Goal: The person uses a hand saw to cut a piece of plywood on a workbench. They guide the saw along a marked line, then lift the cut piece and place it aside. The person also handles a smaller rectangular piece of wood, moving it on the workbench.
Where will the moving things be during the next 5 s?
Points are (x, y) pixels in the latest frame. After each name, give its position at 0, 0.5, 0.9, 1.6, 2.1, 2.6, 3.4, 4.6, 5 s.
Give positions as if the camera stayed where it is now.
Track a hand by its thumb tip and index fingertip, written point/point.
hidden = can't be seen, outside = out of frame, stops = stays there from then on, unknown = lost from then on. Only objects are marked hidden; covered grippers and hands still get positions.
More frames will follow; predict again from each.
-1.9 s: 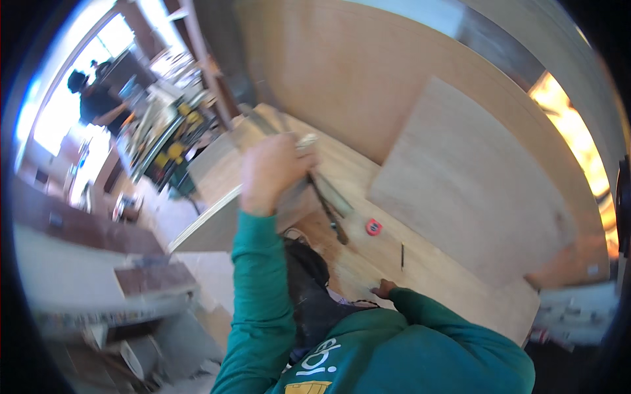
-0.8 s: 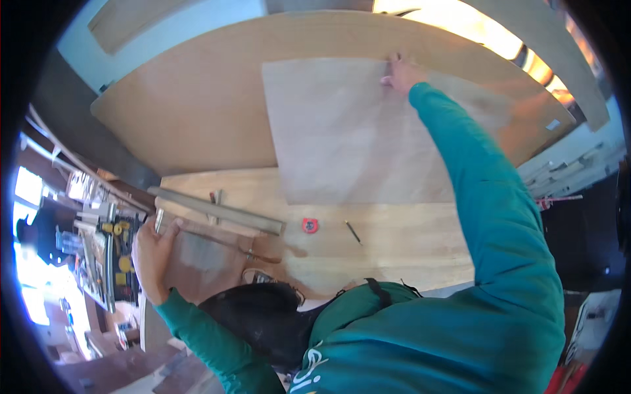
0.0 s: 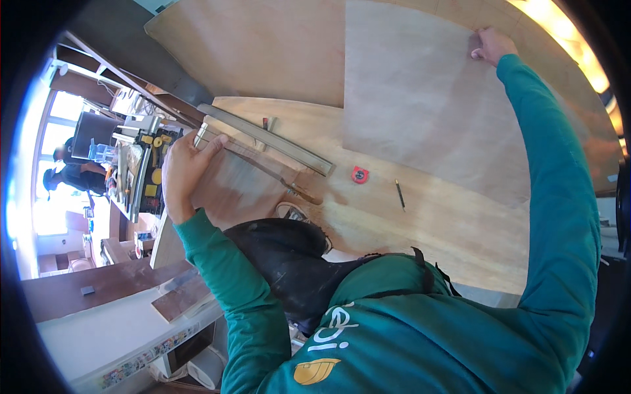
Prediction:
thick reddish plywood board: (235, 192) (228, 196) (227, 195) (227, 196) (226, 195) (227, 194) (217, 229) (235, 229) (237, 232)
hand saw with dark blade: (261, 167) (260, 167) (259, 167) (258, 167) (258, 167) (258, 166) (227, 133) (238, 122) (240, 122)
left hand: (224, 137)/(208, 140) (230, 135)/(211, 133) (229, 136)/(214, 134) (231, 134)/(211, 136) (229, 134)/(212, 135) (228, 135)/(211, 135) (269, 154)/(249, 157) (283, 167)/(264, 163) (278, 166)/(267, 160)
right hand: (479, 53)/(482, 38) (483, 52)/(482, 33) (482, 50)/(485, 35) (484, 50)/(484, 33) (483, 50)/(487, 37) (484, 51)/(488, 37) (501, 55)/(499, 34) (508, 47)/(505, 26) (502, 51)/(498, 30)

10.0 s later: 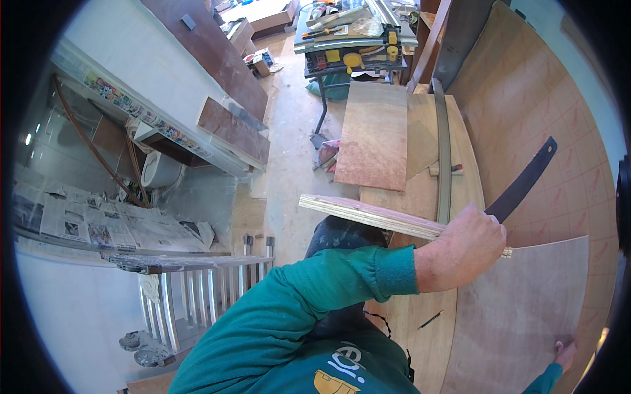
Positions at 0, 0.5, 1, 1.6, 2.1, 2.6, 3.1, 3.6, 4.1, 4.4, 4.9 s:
thick reddish plywood board: (394, 220) (398, 220) (390, 175) (390, 161) (388, 154) (395, 147) (396, 142) (425, 165) stops
hand saw with dark blade: (509, 200) (509, 198) (501, 152) (503, 141) (492, 133) (470, 178) (465, 180) (461, 183) stops
left hand: (482, 250)/(481, 241) (484, 257)/(480, 242) (505, 211)/(490, 184) (509, 196)/(495, 169) (501, 174)/(492, 155) (499, 159)/(491, 138) (497, 145)/(485, 121) (496, 134)/(485, 109) stops

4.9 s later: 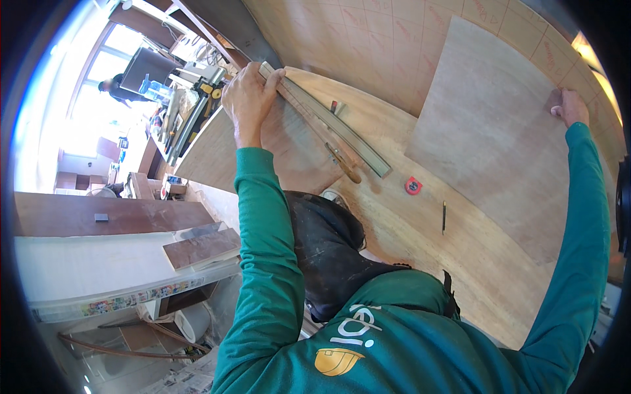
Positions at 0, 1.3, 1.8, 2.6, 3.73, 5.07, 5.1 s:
thick reddish plywood board: (276, 150) (260, 176) (269, 181) (342, 179) (320, 205) (318, 178) (321, 180)
hand saw with dark blade: (312, 128) (277, 74) (292, 73) (379, 70) (406, 92) (362, 73) (364, 72)
small taped brown cardboard piece: hidden hidden hidden hidden (318, 135) (232, 92) (226, 97)
left hand: (283, 71)/(261, 68) (319, 91)/(299, 87) (328, 91)/(311, 87) (204, 236)/(220, 221) (316, 117)/(309, 104) (204, 110)/(205, 103) (202, 115)/(199, 108)
right hand: (560, 110)/(564, 95) (564, 99)/(568, 87) (371, 107)/(387, 70) (391, 59)/(376, 58) (415, 91)/(402, 83) (379, 65)/(364, 72) (381, 65)/(367, 72)

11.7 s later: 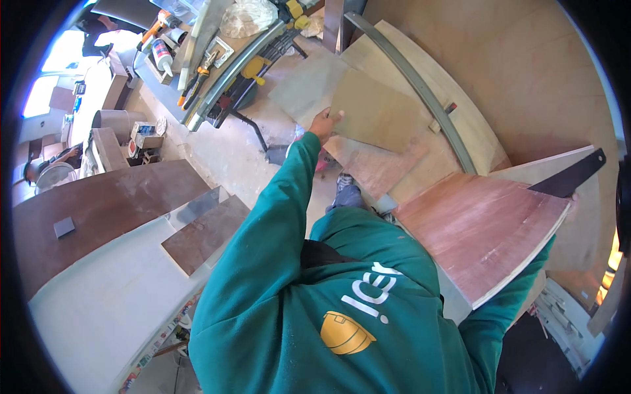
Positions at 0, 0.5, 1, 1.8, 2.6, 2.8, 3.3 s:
hand saw with dark blade: hidden (554, 162) (551, 159) (549, 155) (552, 154) (552, 153) (550, 148)
small taped brown cardboard piece: (375, 110) (416, 43) (405, 17) (370, 65) (354, 102) (345, 106) (339, 106)
left hand: (344, 112)/(342, 107) (368, 74)/(366, 59) (324, 12)/(324, 6) (294, 4)/(308, 8) (302, 48)/(305, 53) (294, 52)/(298, 60) (283, 55)/(289, 63)

